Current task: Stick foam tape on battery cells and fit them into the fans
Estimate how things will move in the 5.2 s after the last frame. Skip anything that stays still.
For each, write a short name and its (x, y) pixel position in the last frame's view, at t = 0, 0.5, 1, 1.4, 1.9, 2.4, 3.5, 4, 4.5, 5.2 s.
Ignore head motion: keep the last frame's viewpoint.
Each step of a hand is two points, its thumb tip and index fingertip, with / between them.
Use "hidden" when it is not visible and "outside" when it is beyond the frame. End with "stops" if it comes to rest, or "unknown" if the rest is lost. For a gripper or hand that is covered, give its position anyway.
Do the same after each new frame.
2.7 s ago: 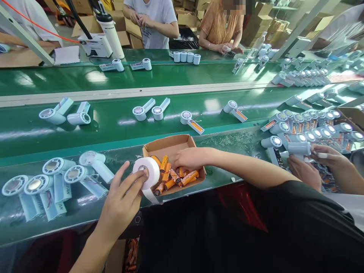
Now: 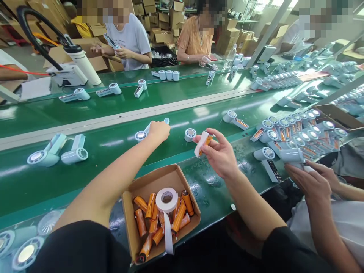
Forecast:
white foam tape roll: (167, 199) (167, 199) (167, 199) (167, 199) (167, 199) (157, 197) (150, 202) (166, 201) stops
light blue handheld fan: (166, 123) (174, 142) (176, 143) (179, 144) (181, 139) (205, 145) stops
light blue handheld fan: (142, 134) (142, 134) (142, 134) (142, 134) (142, 134) (142, 134) (142, 134) (175, 120) (173, 147) (166, 144)
orange battery cell: (204, 143) (191, 140) (184, 138) (186, 141) hidden hidden hidden hidden hidden hidden
orange battery cell: hidden hidden hidden hidden hidden (183, 236) hidden (215, 153) (198, 144) (181, 139)
left hand: (169, 136)/(165, 134) (163, 148)/(168, 146) (173, 141)/(175, 142) (178, 141)/(178, 143) (178, 130)/(180, 131) (149, 215)/(155, 208) (156, 219)/(166, 200) (181, 136)/(176, 130) (168, 144)/(168, 143) (173, 136)/(175, 137)
right hand: (202, 147)/(207, 131) (185, 144)/(194, 133) (184, 142)/(180, 136) (186, 143)/(183, 138) (180, 144)/(180, 142) (183, 212)/(180, 205) (171, 188)/(171, 173) (209, 151)/(214, 137) (190, 148)/(194, 136) (170, 146)/(173, 142)

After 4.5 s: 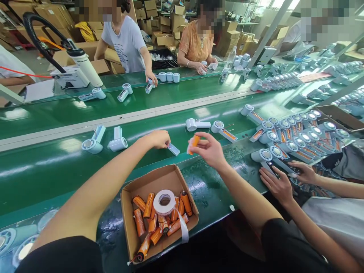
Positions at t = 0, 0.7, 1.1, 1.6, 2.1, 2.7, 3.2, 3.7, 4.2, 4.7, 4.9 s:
white foam tape roll: (164, 202) (164, 202) (164, 202) (153, 213) (119, 233) (135, 231) (134, 228) (154, 222) (154, 224) (150, 217) (151, 220)
light blue handheld fan: (172, 148) (165, 144) (170, 136) (195, 133) stops
orange battery cell: (194, 144) (180, 135) (172, 130) (193, 124) stops
left hand: (168, 145)/(167, 144) (173, 137)/(174, 138) (170, 150)/(170, 141) (152, 225)/(156, 213) (113, 247)/(123, 238) (129, 243)/(140, 236) (146, 229)/(142, 221) (162, 227)/(164, 230) (156, 228)/(162, 231) (153, 223)/(157, 224) (148, 227)/(157, 225)
right hand: (188, 149)/(192, 138) (170, 147)/(172, 143) (185, 166)/(181, 161) (170, 255)/(177, 248) (163, 231)/(168, 210) (174, 216)/(170, 213) (177, 230)/(171, 203) (173, 229)/(158, 210) (169, 227)/(162, 202) (163, 239)/(154, 245) (163, 229)/(157, 227)

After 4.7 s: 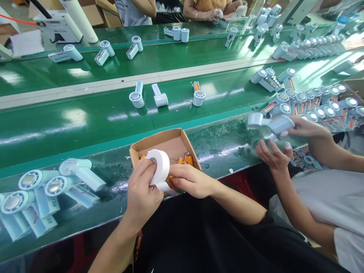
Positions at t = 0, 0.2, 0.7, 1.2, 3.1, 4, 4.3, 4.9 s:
white foam tape roll: (158, 167) (158, 169) (164, 183) (167, 167) (168, 156) stops
light blue handheld fan: (160, 97) (160, 97) (160, 97) (160, 97) (188, 108) (187, 113) (185, 110) (190, 100)
orange battery cell: hidden hidden (179, 179) (202, 182) (231, 139) (197, 104) (200, 103) (209, 101)
left hand: (160, 171)/(164, 172) (156, 173)/(164, 172) (150, 191)/(170, 188) (175, 180)/(174, 172) (184, 116)/(184, 110) (189, 108)/(186, 103) (193, 105)/(189, 102) (166, 162)/(166, 163)
right hand: (169, 184)/(161, 187) (168, 178)/(163, 176) (177, 174)/(163, 165) (188, 159)/(195, 140) (233, 138)/(237, 134) (195, 112)/(190, 108) (190, 114)/(188, 110) (198, 105)/(194, 104)

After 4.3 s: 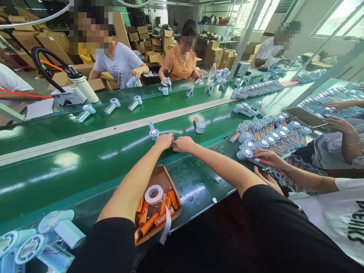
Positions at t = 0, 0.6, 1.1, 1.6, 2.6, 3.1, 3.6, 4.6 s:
white foam tape roll: (154, 194) (156, 193) (114, 209) (112, 207) (152, 200) stops
light blue handheld fan: (172, 144) (174, 140) (177, 150) stops
light blue handheld fan: (154, 132) (154, 132) (154, 132) (154, 132) (154, 132) (165, 122) (161, 158) (160, 151)
orange battery cell: (175, 143) (178, 147) (182, 154) stops
orange battery cell: hidden hidden hidden (132, 200) (209, 143) (230, 181) (201, 166) hidden
left hand: (176, 141)/(173, 138) (152, 200)/(153, 201) (124, 226)/(124, 207) (108, 223)/(118, 210) (154, 216)/(153, 210) (180, 129)/(174, 125) (159, 158)/(158, 154) (166, 147)/(164, 143)
right hand: (174, 149)/(173, 145) (179, 141)/(177, 140) (137, 272)/(147, 269) (141, 195)/(134, 195) (212, 141)/(217, 134) (232, 182)/(236, 173) (204, 169)/(207, 154) (164, 158)/(165, 156)

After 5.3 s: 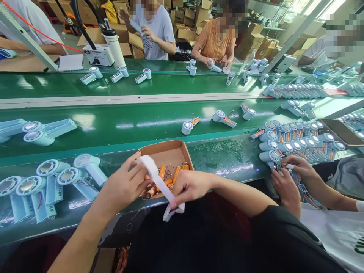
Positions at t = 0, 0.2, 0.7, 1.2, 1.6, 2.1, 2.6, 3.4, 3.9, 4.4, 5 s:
white foam tape roll: (148, 167) (127, 165) (141, 169) (155, 171) (163, 177) (162, 168) (169, 164) (166, 159) stops
light blue handheld fan: (90, 166) (90, 166) (90, 166) (90, 166) (90, 166) (90, 166) (90, 166) (97, 168) (156, 125) (168, 128) (167, 127)
orange battery cell: hidden (163, 171) (168, 153) (180, 148) (174, 162) (175, 160) (184, 149) (241, 160) (240, 161) (200, 134) (172, 127)
left hand: (146, 177)/(152, 172) (129, 176)/(137, 163) (133, 178)/(151, 171) (148, 177)/(160, 175) (157, 182)/(169, 181) (151, 173)/(162, 174) (164, 172)/(171, 170) (101, 175)/(102, 166) (151, 129)/(152, 122) (161, 134)/(163, 133) (171, 126)/(168, 124)
right hand: (170, 214)/(175, 213) (163, 189)/(158, 187) (166, 156)/(157, 152) (179, 153)/(181, 140) (172, 169)/(177, 163) (173, 166)/(172, 148) (178, 155)/(179, 146) (237, 160)/(243, 154) (241, 161)/(243, 156) (200, 134)/(200, 126) (171, 133)/(169, 128)

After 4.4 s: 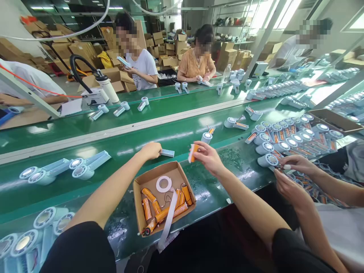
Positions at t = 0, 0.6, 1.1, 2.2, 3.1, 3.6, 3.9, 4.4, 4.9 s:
white foam tape roll: (164, 184) (164, 184) (164, 184) (104, 199) (134, 194) (144, 204) (138, 205) (161, 202) (167, 188)
light blue handheld fan: (163, 152) (162, 150) (166, 152) (180, 154) stops
orange battery cell: (193, 153) (166, 149) (172, 154) (197, 147) stops
orange battery cell: hidden hidden hidden (144, 198) (154, 192) (160, 207) (162, 206) (183, 184) (186, 174)
left hand: (159, 157)/(160, 156) (166, 148)/(164, 146) (167, 157)/(165, 156) (106, 210)/(112, 204) (134, 207)/(140, 199) (153, 207)/(154, 206) (147, 206)/(148, 207) (156, 211)/(166, 208) (171, 197)/(175, 193)
right hand: (192, 154)/(191, 145) (166, 155)/(164, 150) (177, 154)/(175, 153) (143, 272)/(163, 261) (158, 195)/(156, 187) (156, 227)/(157, 207) (163, 209)/(159, 217) (182, 197)/(176, 184) (183, 171)/(181, 169)

